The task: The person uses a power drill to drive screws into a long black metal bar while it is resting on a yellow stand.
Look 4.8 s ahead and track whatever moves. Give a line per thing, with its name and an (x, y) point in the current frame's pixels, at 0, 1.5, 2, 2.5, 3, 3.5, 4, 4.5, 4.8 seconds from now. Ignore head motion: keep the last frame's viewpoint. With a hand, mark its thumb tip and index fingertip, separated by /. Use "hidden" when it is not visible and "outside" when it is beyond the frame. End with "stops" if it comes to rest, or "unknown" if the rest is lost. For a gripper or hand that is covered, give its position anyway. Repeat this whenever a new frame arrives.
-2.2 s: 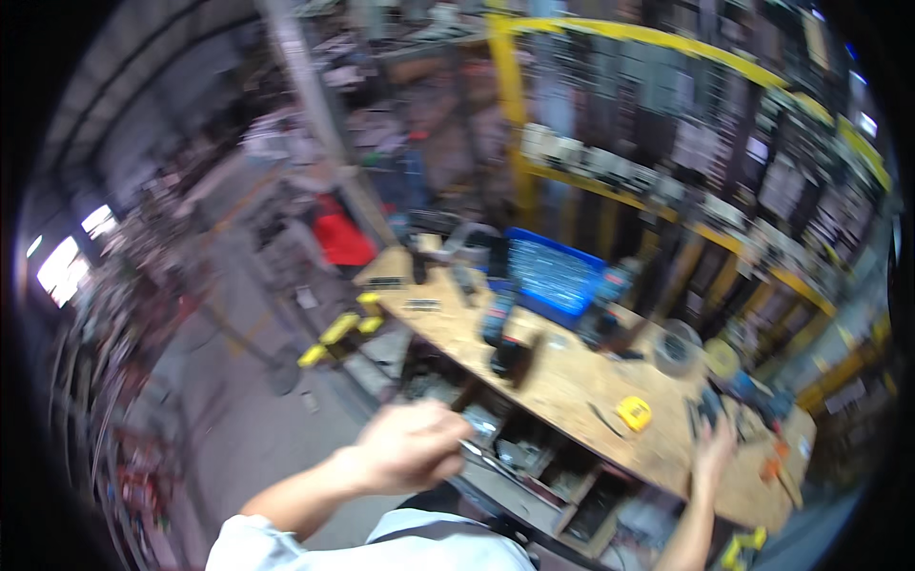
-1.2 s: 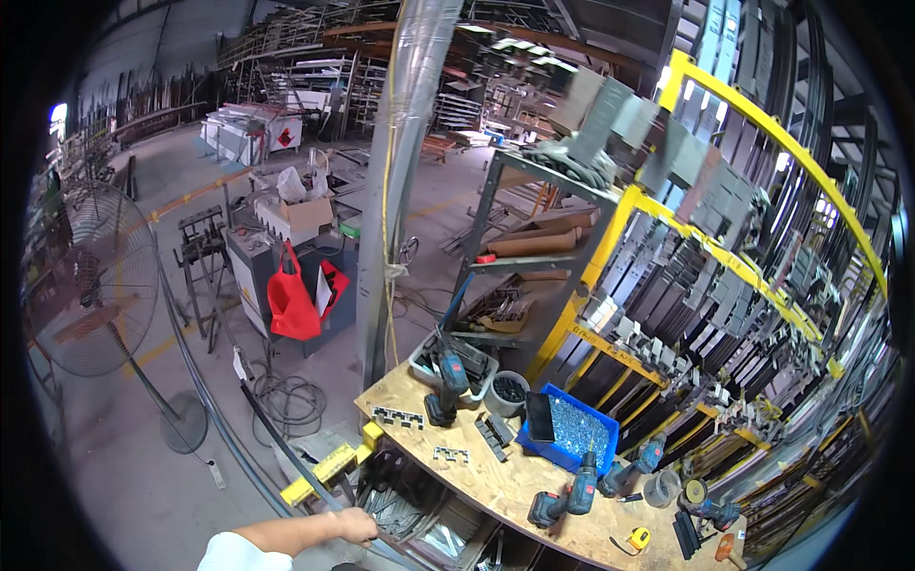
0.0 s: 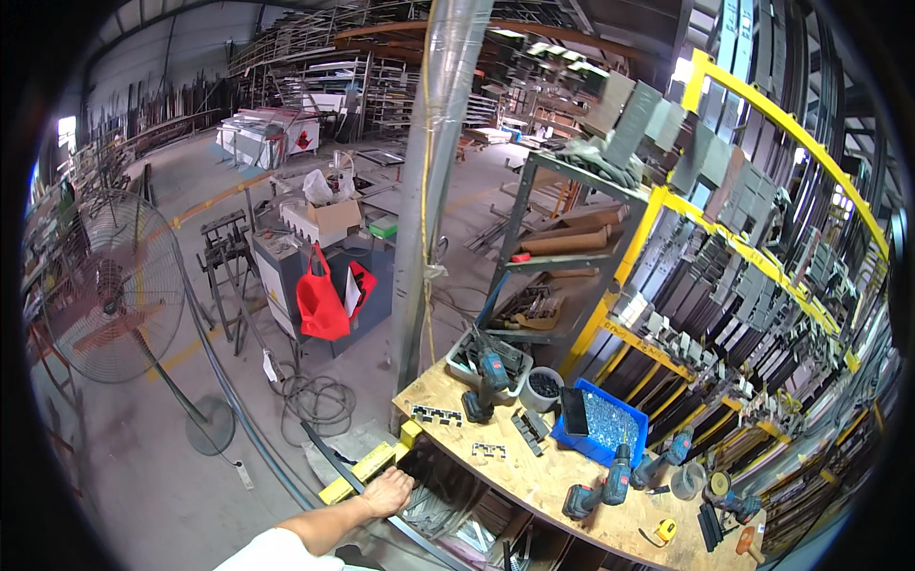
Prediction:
long black metal bar: (443, 557) (419, 528) (435, 543) outside outside outside (490, 570) (475, 562) (483, 565)
left hand: (410, 496)/(408, 483) (343, 465)/(349, 466) (353, 505)/(370, 494) (349, 489)/(360, 484) (350, 496)/(364, 489) (351, 499)/(364, 486) (401, 561)/(405, 544) (428, 558)/(429, 544) (465, 555)/(463, 541)
right hand: outside (390, 531)/(395, 518) (394, 536)/(396, 528) (395, 536)/(404, 525) (396, 539)/(407, 528) (573, 530)/(573, 529) (616, 453)/(622, 445) (626, 441)/(629, 439) (653, 460)/(653, 459)

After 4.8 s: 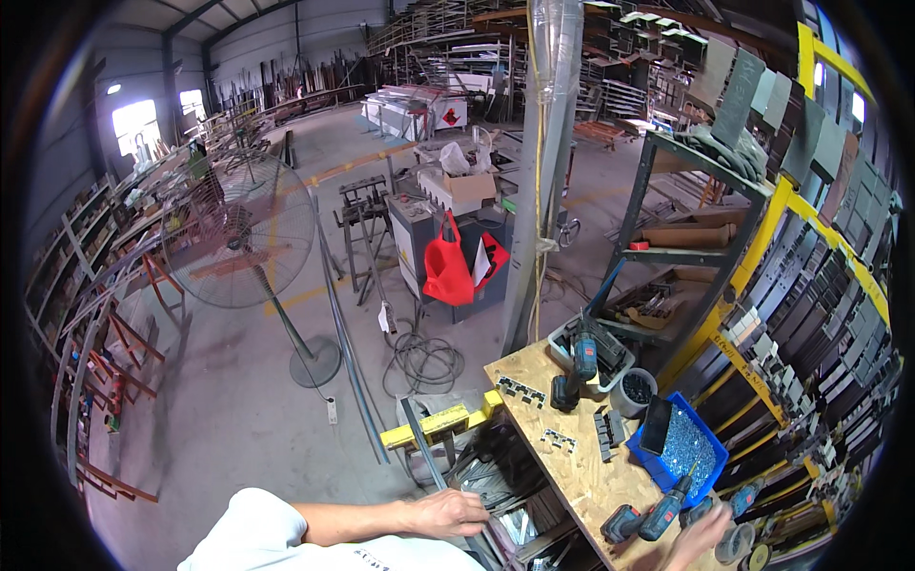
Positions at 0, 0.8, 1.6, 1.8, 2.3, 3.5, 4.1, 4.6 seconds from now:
long black metal bar: (479, 542) outside (430, 501) (430, 501) (430, 501) (473, 534) (475, 514) (473, 511)
blue cordless drill with yellow bit: (655, 515) (655, 515) (505, 541) (427, 513) (396, 512) (347, 556) (357, 529) (361, 528)
small silver screw: hidden hidden hidden hidden (451, 478) (415, 525) (420, 502) (426, 498)
left hand: (480, 531)/(487, 518) (477, 551)/(459, 546) (471, 460)/(472, 468) (466, 461)/(466, 467) (460, 466)/(458, 474) (431, 488)/(448, 482) stops
right hand: (711, 506)/(712, 505) (606, 550)/(630, 549) (500, 543)/(523, 538) (423, 518)/(450, 518) (387, 513)/(418, 517) (326, 553)/(367, 569) (339, 531)/(376, 544) (341, 529)/(382, 542)

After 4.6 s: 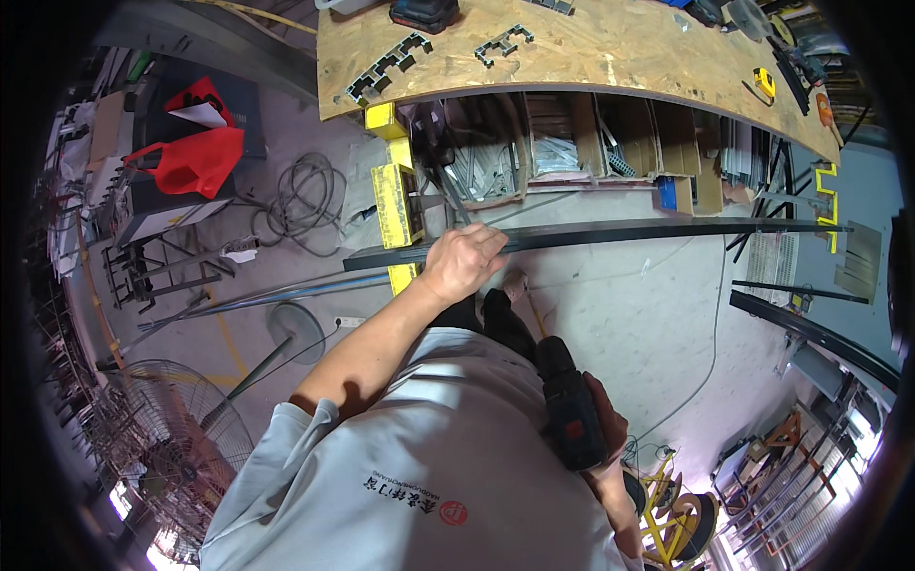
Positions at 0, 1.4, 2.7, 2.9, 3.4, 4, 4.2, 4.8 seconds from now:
long black metal bar: (593, 231) (626, 229) (625, 229) (625, 229) (614, 236) (602, 241) (598, 244) (611, 242)
blue cordless drill with yellow bit: (572, 407) (537, 341) (513, 348) (512, 342) (521, 335) (523, 334) (526, 330) (520, 327)
small silver screw: (525, 283) (525, 252) (530, 245) (531, 242) (531, 241) hidden hidden hidden
right hand: (558, 422)/(590, 375) (534, 373)/(564, 296) (524, 374)/(540, 298) (528, 369)/(531, 299) (526, 363)/(525, 305) (526, 368)/(523, 303) (532, 360)/(527, 306) (532, 356)/(530, 291)

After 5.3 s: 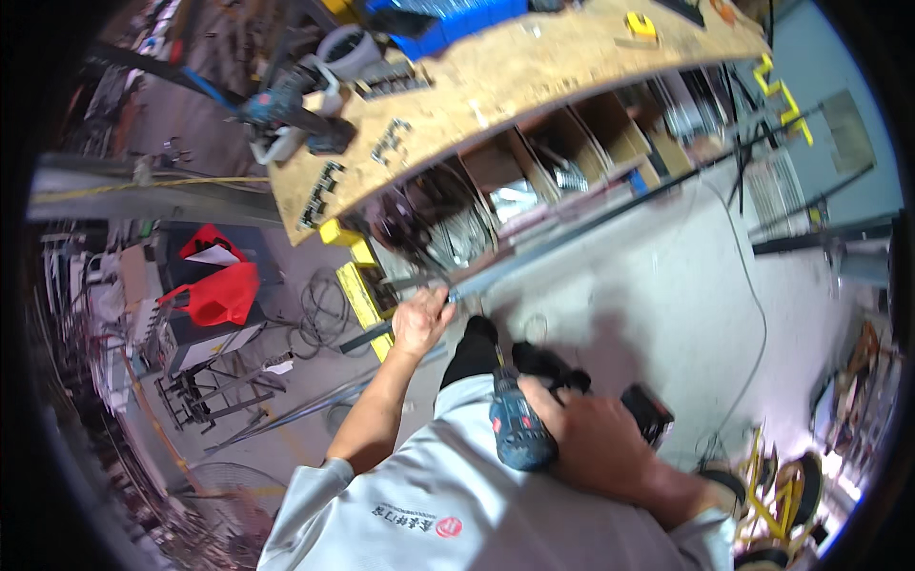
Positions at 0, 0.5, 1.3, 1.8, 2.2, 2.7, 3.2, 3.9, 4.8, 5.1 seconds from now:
long black metal bar: (565, 237) (766, 167) stops
blue cordless drill with yellow bit: (522, 424) (597, 401) (614, 331) (605, 327) (607, 326) (600, 321) (598, 315) (632, 351) (621, 464) (605, 456)
small silver screw: hidden hidden hidden hidden hidden hidden hidden hidden (526, 384) (502, 384)
left hand: (450, 310)/(445, 295) (432, 81)/(424, 94) (421, 26)/(423, 16) (433, 14)/(434, 15) (435, 14)/(438, 14) (434, 14)/(436, 13) (436, 13)/(437, 11) outside (505, 371)/(519, 382) (486, 369)/(498, 381)
right hand: (551, 444)/(535, 381) (594, 426)/(601, 380) (602, 354)/(638, 299) (595, 354)/(629, 296) (594, 359)/(631, 301) (587, 350)/(623, 293) (589, 352)/(623, 291) (620, 375)/(651, 317) (612, 471)/(629, 438) (598, 463)/(604, 431)

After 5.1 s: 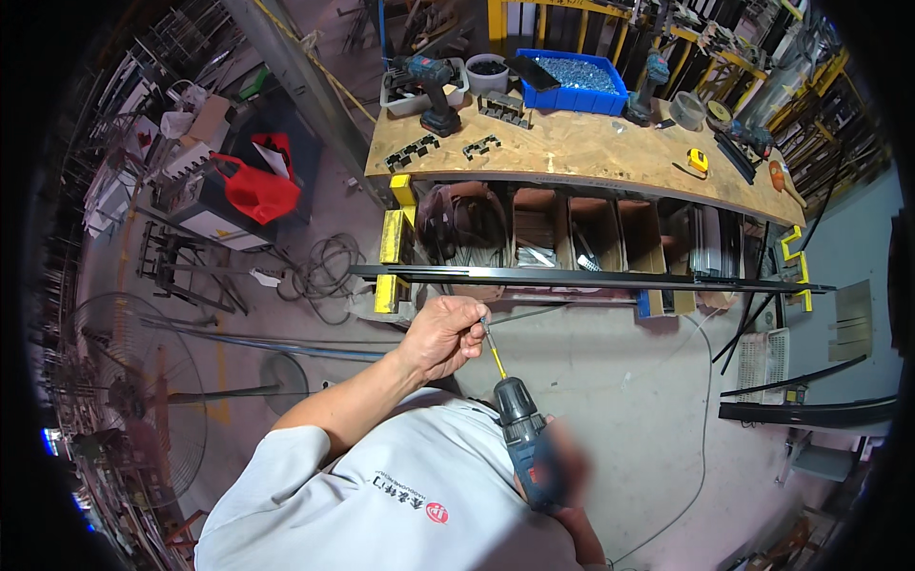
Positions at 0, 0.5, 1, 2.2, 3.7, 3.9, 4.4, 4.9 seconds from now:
long black metal bar: (589, 280) (589, 280) (571, 311) (597, 315) (587, 335) stops
blue cordless drill with yellow bit: (533, 450) (489, 421) (474, 392) (412, 320) (385, 310) (380, 302) (378, 301) (374, 289)
small silver screw: (485, 324) (442, 305) (458, 295) (408, 273) (408, 276) (406, 272) (408, 274) hidden
left hand: (481, 303)/(483, 321) (434, 298)/(439, 307) (369, 288)/(368, 287) (414, 294)/(417, 275) (413, 299)/(416, 282) (412, 299)/(416, 280) (413, 289)/(414, 281) (411, 289)/(412, 280)
right hand: (524, 458)/(544, 420) (489, 421)/(507, 396) (458, 419)/(491, 376) (413, 352)/(434, 299) (393, 334)/(406, 286) (390, 326)/(404, 277) (398, 321)/(400, 276) (398, 306)/(395, 266)

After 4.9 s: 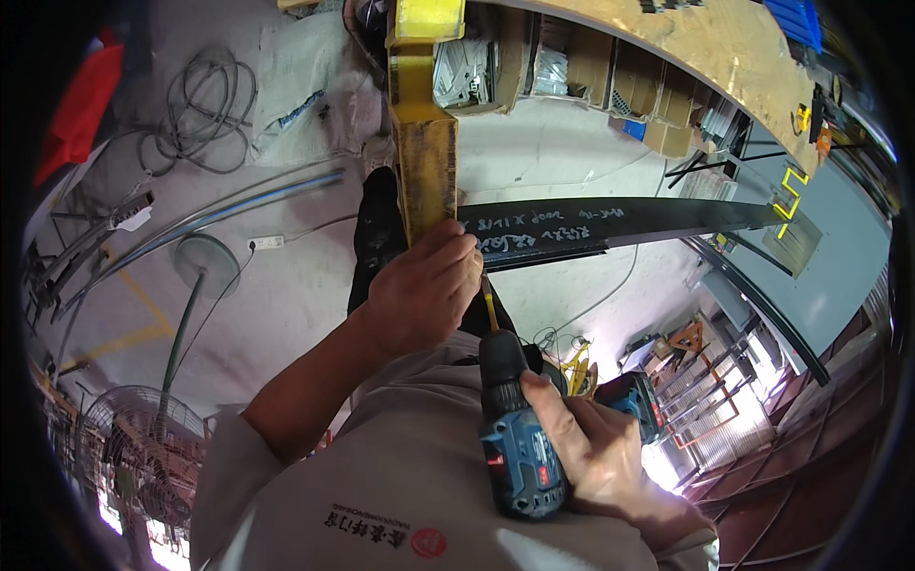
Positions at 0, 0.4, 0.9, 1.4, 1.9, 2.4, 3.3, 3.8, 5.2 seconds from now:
long black metal bar: (615, 220) (655, 233) (701, 222) (676, 191) (698, 189) (730, 202) (730, 211) (684, 187) (667, 225)
blue cordless drill with yellow bit: (522, 435) (529, 432) (823, 404) (836, 145) stops
left hand: (475, 275)/(477, 261) (461, 264)/(465, 245) (449, 249)/(446, 235) (490, 234)/(461, 223) (630, 208)/(624, 197) (680, 222)/(696, 201) (769, 278)/(784, 270) (728, 231)/(726, 225) (481, 181)/(452, 180)
right hand: (555, 430)/(535, 370) (546, 425)/(541, 356) (765, 362)/(831, 338) (800, 105)/(826, 120) (782, 146)/(806, 137) (758, 208)/(768, 191) (764, 196)/(760, 193) (754, 195)/(741, 195) (761, 232)/(758, 228)

